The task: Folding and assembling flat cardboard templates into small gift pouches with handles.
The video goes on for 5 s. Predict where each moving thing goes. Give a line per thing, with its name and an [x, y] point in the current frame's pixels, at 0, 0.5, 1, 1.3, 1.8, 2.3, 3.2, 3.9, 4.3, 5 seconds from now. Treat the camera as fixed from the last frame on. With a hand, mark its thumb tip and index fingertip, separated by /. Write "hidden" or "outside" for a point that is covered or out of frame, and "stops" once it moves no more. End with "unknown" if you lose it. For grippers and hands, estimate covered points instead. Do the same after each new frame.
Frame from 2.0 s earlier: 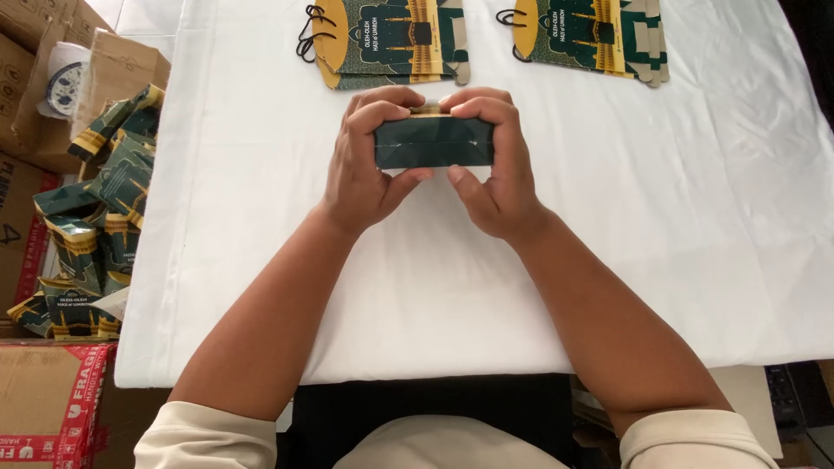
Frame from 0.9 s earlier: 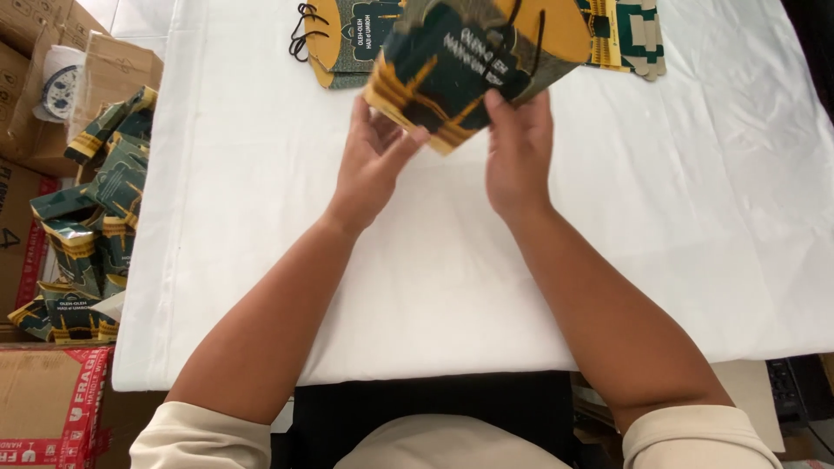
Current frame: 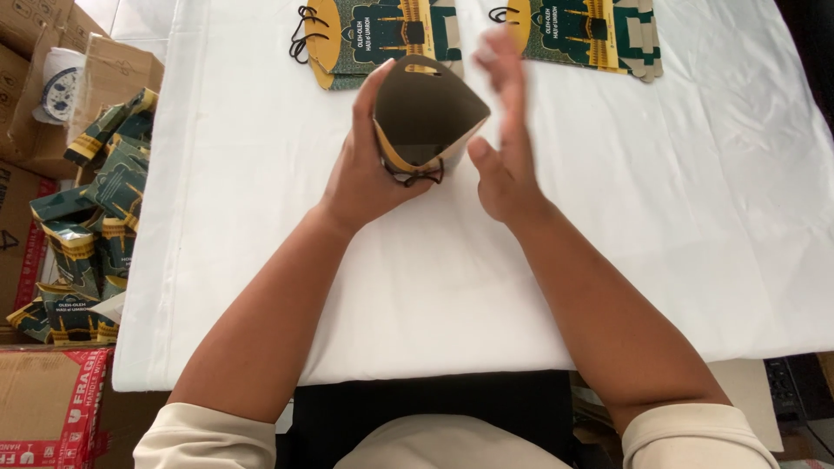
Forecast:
green and gold cardboard gift pouch: [425, 120] [428, 123] [431, 122] [433, 125] [421, 122] [430, 123] [426, 125] [426, 124] [436, 121] [449, 143]
left hand: [440, 173]/[382, 69] [449, 170]/[389, 75] [442, 166]/[393, 73] [446, 171]/[395, 77] [435, 160]/[379, 83] [397, 120]/[403, 90] [396, 117]/[390, 108] [391, 119]/[367, 91] [407, 120]/[372, 95] [444, 201]/[431, 167]
right hand: [479, 140]/[495, 44] [443, 166]/[434, 172] [582, 122]/[572, 103] [483, 145]/[486, 81] [468, 115]/[462, 86] [473, 103]/[475, 82] [447, 119]/[465, 85] [458, 119]/[484, 68] [456, 118]/[472, 111] [460, 145]/[470, 48]

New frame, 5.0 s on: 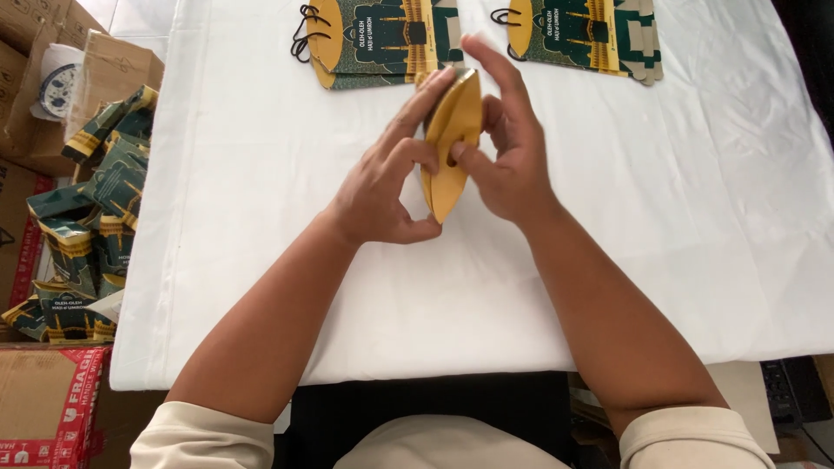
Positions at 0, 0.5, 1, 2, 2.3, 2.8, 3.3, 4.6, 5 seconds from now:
green and gold cardboard gift pouch: [451, 143] [456, 151] [470, 150] [18, 209] hidden hidden hidden hidden hidden
green and gold cardboard gift pouch: [382, 34] [382, 34] [382, 34] [382, 34] [382, 34] [382, 34] [385, 54] [409, 116] [413, 131]
left hand: [446, 201]/[433, 167] [461, 211]/[466, 178] [485, 212]/[471, 184] outside [89, 87]/[79, 86] [416, 159]/[409, 139] [413, 158]/[406, 139] [393, 124]/[379, 94] [401, 139]/[387, 126]
right hand: [462, 146]/[473, 48] [469, 119]/[474, 84] [499, 101]/[491, 88] [422, 149]/[412, 132] [431, 145]/[419, 131] [485, 96]/[506, 74] [430, 68]/[430, 55] [481, 96]/[487, 81] [458, 126]/[464, 111]

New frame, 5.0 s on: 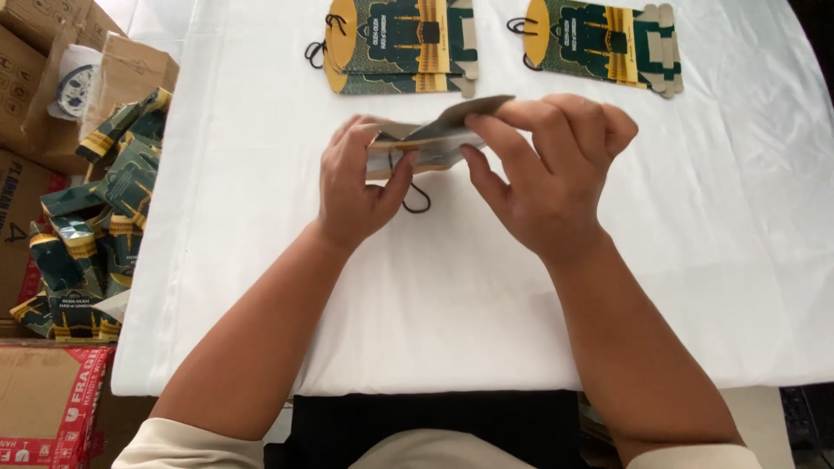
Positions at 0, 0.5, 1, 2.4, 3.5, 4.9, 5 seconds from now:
green and gold cardboard gift pouch: [424, 141] [431, 132] [431, 132] [439, 122] [430, 137] [442, 142] [445, 141]
left hand: [410, 149]/[397, 134] [431, 160]/[366, 110] [466, 152]/[404, 96] [468, 198]/[396, 90] [371, 135]/[388, 133] [419, 190]/[423, 164] [420, 192]/[426, 168]
right hand: [470, 138]/[477, 122] [467, 139]/[476, 139] [445, 170]/[466, 177] [469, 139]/[471, 88] [491, 134]/[466, 120] [461, 167]/[461, 158] [444, 182]/[441, 163]

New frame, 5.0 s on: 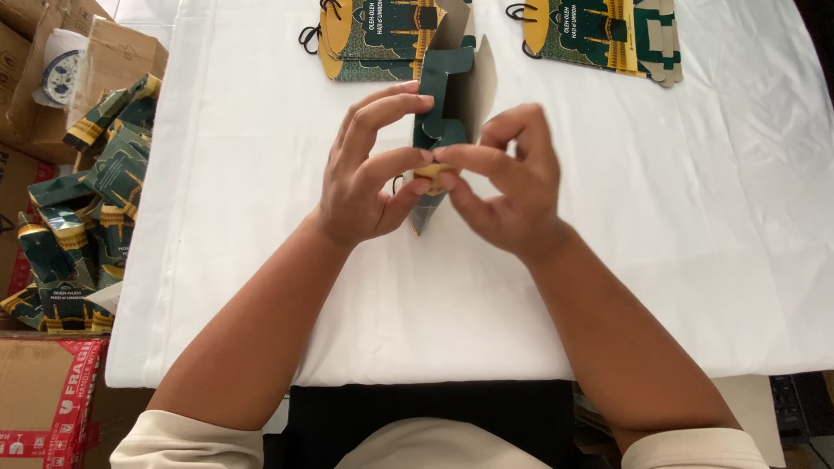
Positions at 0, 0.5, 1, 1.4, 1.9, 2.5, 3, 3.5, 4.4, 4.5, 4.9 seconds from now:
green and gold cardboard gift pouch: [446, 128] [417, 118] [466, 100] [436, 100] [424, 108] [434, 97] [450, 124] [450, 133] [453, 134] [451, 131] [434, 125]
left hand: [420, 180]/[426, 156] [372, 134]/[302, 44] [440, 153]/[438, 122] [449, 177]/[454, 155] [439, 178]/[419, 154] [431, 147]/[389, 132] [410, 149]/[402, 134] [438, 168]/[389, 153] [431, 165]/[399, 152] [433, 159]/[390, 149] [405, 144]/[428, 106]
right hand: [444, 170]/[441, 150] [444, 158]/[473, 129] [485, 108]/[474, 96] [454, 159]/[444, 147] [450, 158]/[447, 151] [482, 170]/[455, 119] [466, 130]/[458, 119] [455, 130]/[450, 128] [455, 145]/[465, 155] [457, 140]/[444, 120] [475, 129]/[453, 98]

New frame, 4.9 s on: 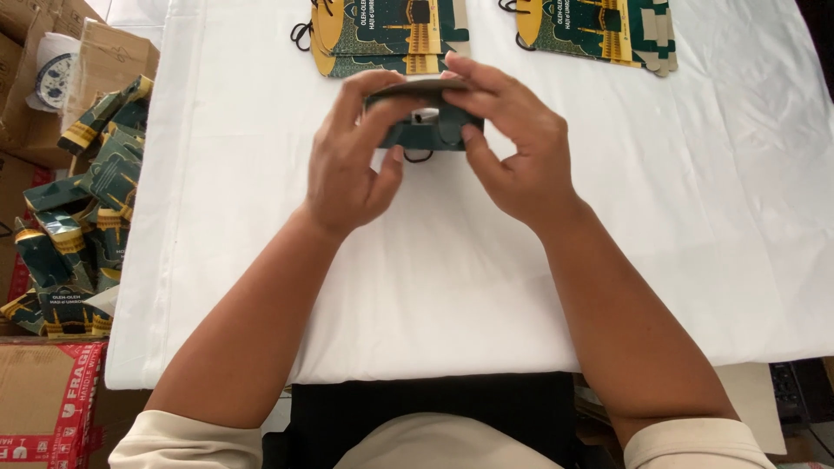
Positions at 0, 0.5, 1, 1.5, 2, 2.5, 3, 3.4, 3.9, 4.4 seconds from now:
green and gold cardboard gift pouch: [426, 120] [422, 132] [425, 130] [418, 127] [415, 110] [421, 106] [421, 109] [451, 147] [442, 138] [442, 138]
left hand: [397, 140]/[419, 100] [423, 150]/[426, 125] [429, 153]/[437, 119] [432, 148]/[434, 138] [414, 133]/[398, 79] [388, 132]/[363, 73] [455, 172]/[409, 111] [444, 223]/[431, 166] [439, 192]/[410, 145] [440, 192]/[410, 146]
right hand: [468, 123]/[445, 92] [458, 139]/[434, 110] [456, 129]/[455, 125] [446, 136]/[445, 124] [443, 132]/[449, 106] [447, 140]/[497, 47] [462, 152]/[447, 116] [499, 120]/[495, 110] [447, 142]/[466, 107] [444, 143]/[458, 108]

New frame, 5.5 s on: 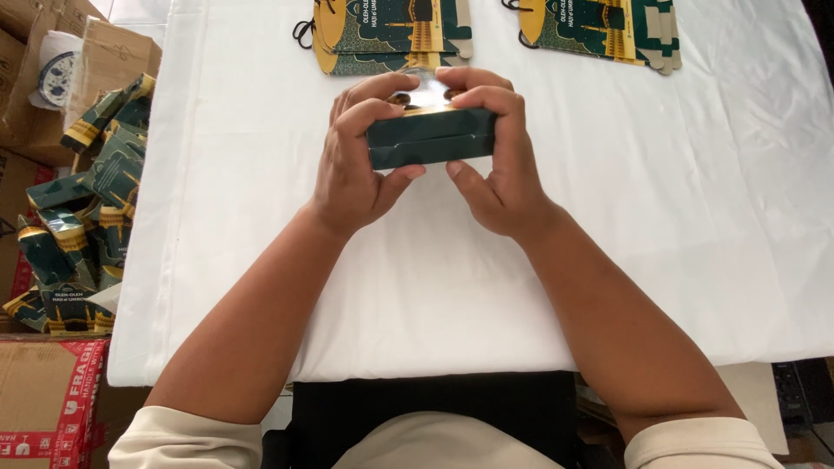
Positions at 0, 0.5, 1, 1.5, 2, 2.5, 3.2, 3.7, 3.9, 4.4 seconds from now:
green and gold cardboard gift pouch: [431, 130] [438, 111] [425, 41] [411, 101] [432, 119] [436, 118] [436, 134] [436, 132] [429, 126] [428, 125]
left hand: [419, 169]/[396, 115] [423, 132]/[397, 97] [396, 102]/[366, 69] [443, 172]/[367, 48] [448, 172]/[399, 76] [449, 173]/[401, 77] [454, 180]/[418, 111] [422, 148]/[415, 128] [413, 136]/[397, 123] [413, 133]/[379, 101]
right hand: [447, 155]/[457, 104] [446, 141]/[486, 59] [446, 110]/[438, 119] [450, 146]/[439, 79] [447, 158]/[439, 169] [584, 77]/[556, 75] [472, 139]/[470, 87] [464, 141]/[456, 111] [473, 129]/[471, 99] [477, 132]/[480, 91]

